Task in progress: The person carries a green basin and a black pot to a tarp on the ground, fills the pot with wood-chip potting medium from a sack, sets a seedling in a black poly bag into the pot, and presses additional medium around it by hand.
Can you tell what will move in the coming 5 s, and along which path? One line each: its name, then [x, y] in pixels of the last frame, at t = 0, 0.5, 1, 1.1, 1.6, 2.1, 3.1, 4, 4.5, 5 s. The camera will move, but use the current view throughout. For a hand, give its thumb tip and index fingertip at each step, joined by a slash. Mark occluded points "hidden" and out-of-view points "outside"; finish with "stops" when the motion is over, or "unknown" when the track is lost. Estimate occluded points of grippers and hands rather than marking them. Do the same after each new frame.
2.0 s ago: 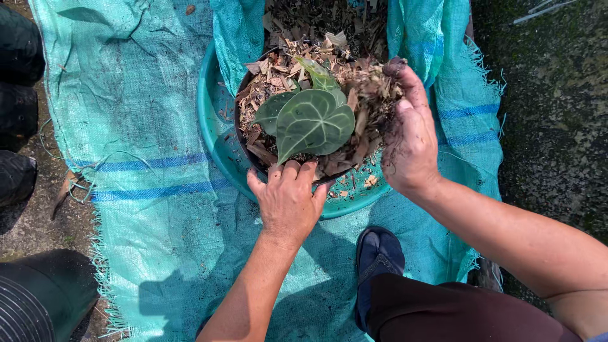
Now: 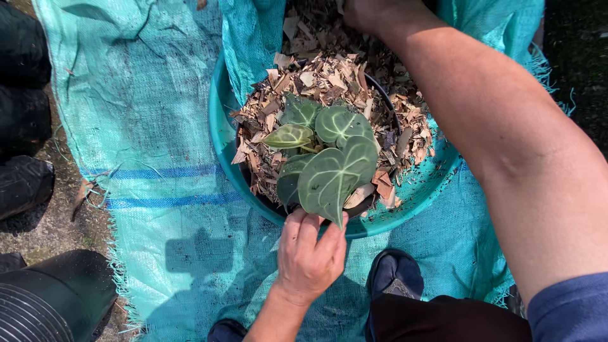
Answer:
black pot with heart-leaved seedling: [317, 141] [315, 147] [321, 142] [321, 141] [321, 150] [321, 150] [321, 150] [313, 148] [315, 147] [322, 155]
handful of wood chips: hidden [407, 62] [411, 107] [397, 102] hidden hidden hidden hidden hidden hidden
left hand: [342, 228]/[343, 211] [307, 194]/[312, 172] [323, 210]/[309, 187] [324, 214]/[307, 194] [333, 220]/[333, 203] [309, 221]/[299, 206] outside [308, 242]/[304, 217] [275, 219]/[243, 162] [241, 166]/[254, 95]
right hand: [339, 6]/[345, 3] [394, 96]/[405, 43] [402, 150]/[424, 86] [395, 148]/[404, 106] [359, 213]/[352, 195] [360, 228]/[348, 200] [401, 137]/[411, 124] [386, 177]/[380, 160] unknown

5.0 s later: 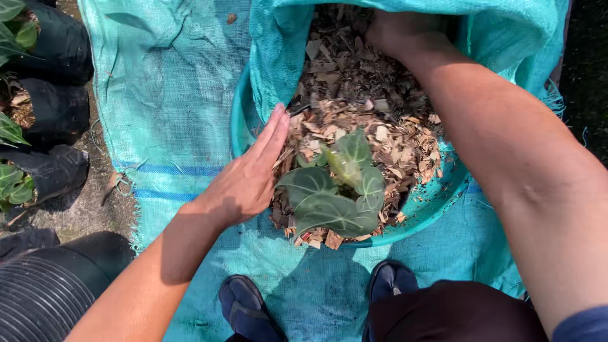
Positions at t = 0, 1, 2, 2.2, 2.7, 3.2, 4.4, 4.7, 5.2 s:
left hand: [261, 177]/[279, 115] [295, 142]/[311, 123] [260, 139]/[272, 120] [304, 124]/[328, 99] [274, 231]/[284, 208] [293, 238]/[314, 222] [301, 229]/[297, 210] [301, 215]/[302, 205] [297, 237]/[296, 195]
right hand: [353, 21]/[364, 1] [372, 90]/[366, 78] [427, 170]/[413, 151] [393, 137]/[361, 105] [391, 233]/[387, 203] [371, 246]/[362, 220] [366, 250]/[363, 217] [348, 243]/[345, 211] [382, 232]/[382, 176]

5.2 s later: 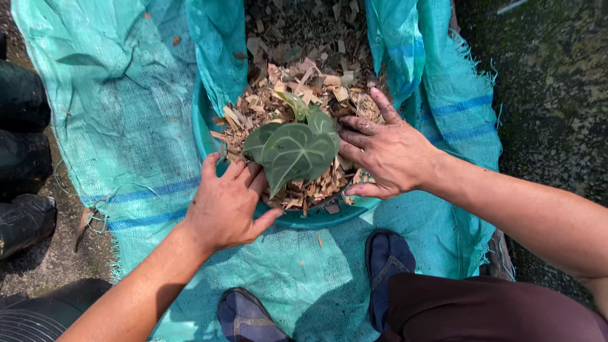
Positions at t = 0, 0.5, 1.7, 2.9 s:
black pot with heart-leaved seedling: [293, 139] [293, 139] [282, 158] [289, 147]
left hand: [275, 212]/[265, 172] [251, 127]/[257, 107] [236, 112]/[244, 105] [245, 97]/[250, 86]
right hand: [353, 190]/[338, 138] [335, 110]/[318, 90] [335, 117]/[336, 98] [310, 81]/[323, 72]

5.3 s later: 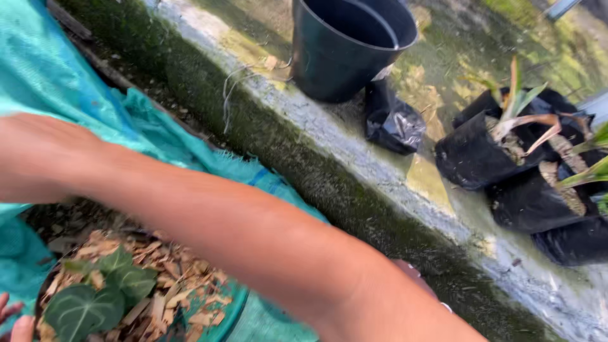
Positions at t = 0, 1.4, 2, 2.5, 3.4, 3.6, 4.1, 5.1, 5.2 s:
black pot with heart-leaved seedling: [106, 293] [106, 293] [106, 293] [106, 293] [106, 293] [106, 293] [118, 278] [127, 279] [125, 278]

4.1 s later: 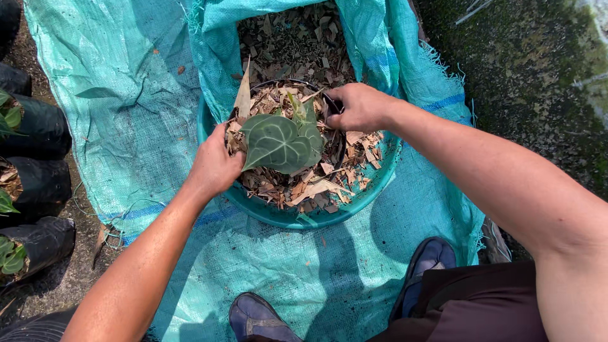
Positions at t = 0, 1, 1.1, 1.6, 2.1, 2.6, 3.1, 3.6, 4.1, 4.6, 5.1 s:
black pot with heart-leaved seedling: [287, 141] [287, 144] [287, 142] [284, 142] [284, 142] [286, 138] [293, 144] [298, 145] [298, 147] [302, 126] [299, 134]
handful of wood chips: hidden hidden hidden hidden hidden hidden hidden hidden [316, 61] [362, 79] hidden
left hand: [241, 152]/[236, 124] [249, 124]/[238, 114] [245, 127]/[234, 113] [232, 145]/[229, 129] [232, 141]/[232, 122] [230, 147]/[229, 128] [242, 150]/[232, 131] [243, 144]/[241, 129] [246, 144]/[244, 130] [251, 149]/[243, 136] [271, 211]/[273, 189]
right hand: [333, 121]/[328, 97] [302, 97]/[302, 86] [306, 80]/[309, 82] [352, 154]/[337, 109] [344, 92]/[341, 82] [337, 129]/[328, 101] [352, 96]/[350, 82] [303, 67]/[313, 26] [311, 70]/[306, 49] [356, 90]/[353, 63] [354, 137]/[353, 106]

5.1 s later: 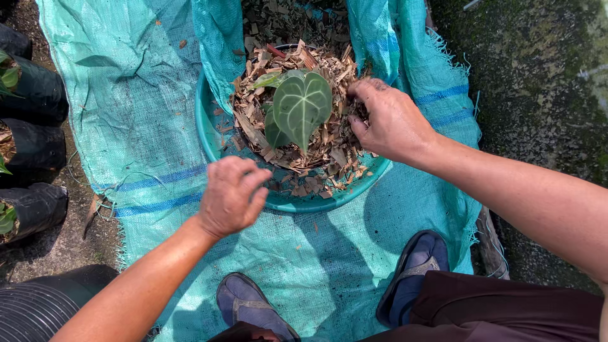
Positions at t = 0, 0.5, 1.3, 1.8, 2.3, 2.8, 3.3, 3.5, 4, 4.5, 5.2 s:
black pot with heart-leaved seedling: [295, 109] [295, 109] [295, 109] [295, 109] [295, 109] [295, 109] [295, 109] [295, 109] [295, 117] [286, 124] [287, 124]
left hand: [265, 192]/[268, 168] [300, 187]/[307, 153] [264, 172]/[265, 151] [253, 110]/[257, 95] [276, 185]/[278, 167] [292, 181]/[301, 163] [251, 175]/[252, 160] [234, 125]/[229, 104] [242, 130]/[246, 111] [252, 190]/[253, 174] [297, 187]/[291, 165]
right hand: [353, 120]/[353, 89] [351, 136]/[343, 121] [356, 109]/[346, 84] [329, 83]/[321, 71] [349, 150]/[344, 124] [340, 168]/[327, 148] [350, 130]/[343, 114] [329, 78]/[327, 56] [331, 87]/[325, 69] [318, 109]/[316, 99] [306, 128]/[304, 109]

